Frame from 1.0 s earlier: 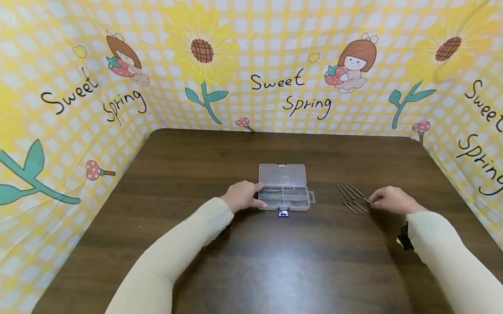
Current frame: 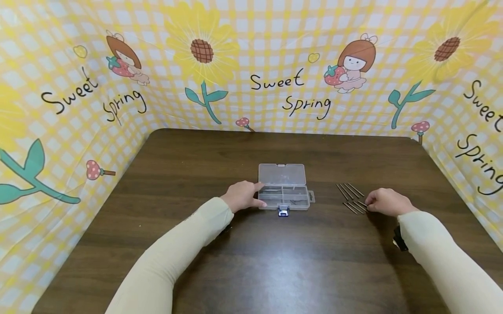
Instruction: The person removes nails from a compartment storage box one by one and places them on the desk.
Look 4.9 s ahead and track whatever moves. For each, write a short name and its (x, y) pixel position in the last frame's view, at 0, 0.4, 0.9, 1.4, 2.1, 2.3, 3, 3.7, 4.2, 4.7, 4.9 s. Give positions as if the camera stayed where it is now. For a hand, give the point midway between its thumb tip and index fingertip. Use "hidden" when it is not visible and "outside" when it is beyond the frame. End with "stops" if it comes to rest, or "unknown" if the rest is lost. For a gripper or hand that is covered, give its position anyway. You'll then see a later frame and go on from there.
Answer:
right hand: (356, 208) (355, 205) (320, 188) (279, 184) (263, 193) (262, 193) (266, 199) (263, 196) (265, 195) (272, 191) (280, 190)

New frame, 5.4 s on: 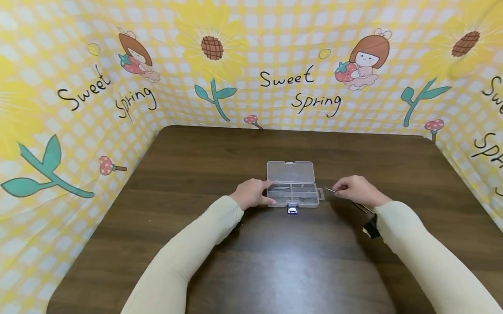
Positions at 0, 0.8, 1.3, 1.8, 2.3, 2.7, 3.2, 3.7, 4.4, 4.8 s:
metal nail: (331, 190) (381, 196) (379, 202) stops
right hand: (325, 193) (374, 201) (375, 206) (373, 209) (370, 207) (371, 205) (353, 193) (322, 186) (283, 184) (275, 184)

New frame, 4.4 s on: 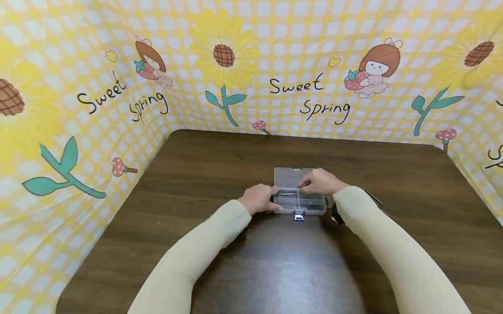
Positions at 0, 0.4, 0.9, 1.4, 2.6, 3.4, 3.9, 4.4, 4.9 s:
metal nail: hidden hidden hidden hidden hidden (286, 187) (323, 184) (358, 190) (390, 204)
right hand: (291, 190) (282, 189) (274, 192) (277, 199) (277, 199) (280, 189) (315, 186) (348, 192) (380, 206)

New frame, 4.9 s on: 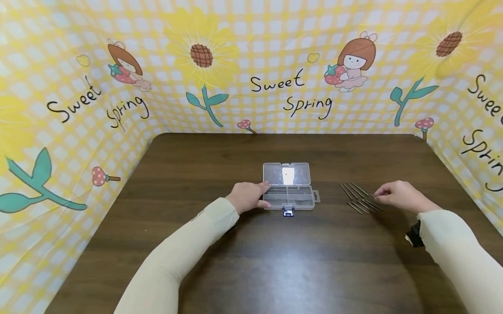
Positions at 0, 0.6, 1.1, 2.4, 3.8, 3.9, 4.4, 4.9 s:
metal nail: (373, 195) (379, 199) (374, 201) hidden (377, 205) stops
right hand: (364, 198) (368, 201) (365, 202) (330, 186) (266, 198) stops

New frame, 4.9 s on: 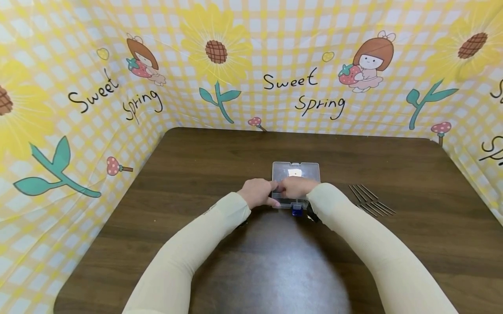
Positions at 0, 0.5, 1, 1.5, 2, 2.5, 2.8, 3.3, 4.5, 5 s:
metal nail: hidden hidden hidden (281, 189) (304, 182) (352, 183) (374, 187) (385, 197) (389, 203) (390, 204)
right hand: (273, 196) (274, 195) (274, 194) (275, 191) (296, 184) (343, 184) (366, 188) (379, 199) (376, 199) (343, 184)

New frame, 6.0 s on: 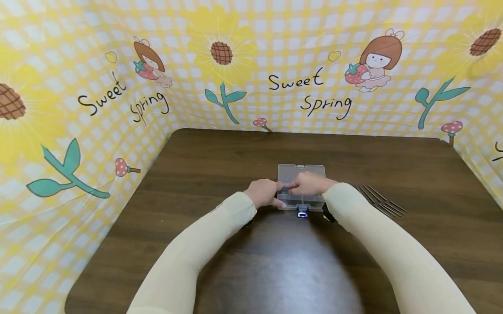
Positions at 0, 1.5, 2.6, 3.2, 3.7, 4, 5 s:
metal nail: hidden hidden (311, 184) (375, 185) (397, 195) (398, 200) (399, 203)
right hand: (279, 190) (280, 197) (303, 185) (366, 187) (387, 197) (388, 202) (390, 202)

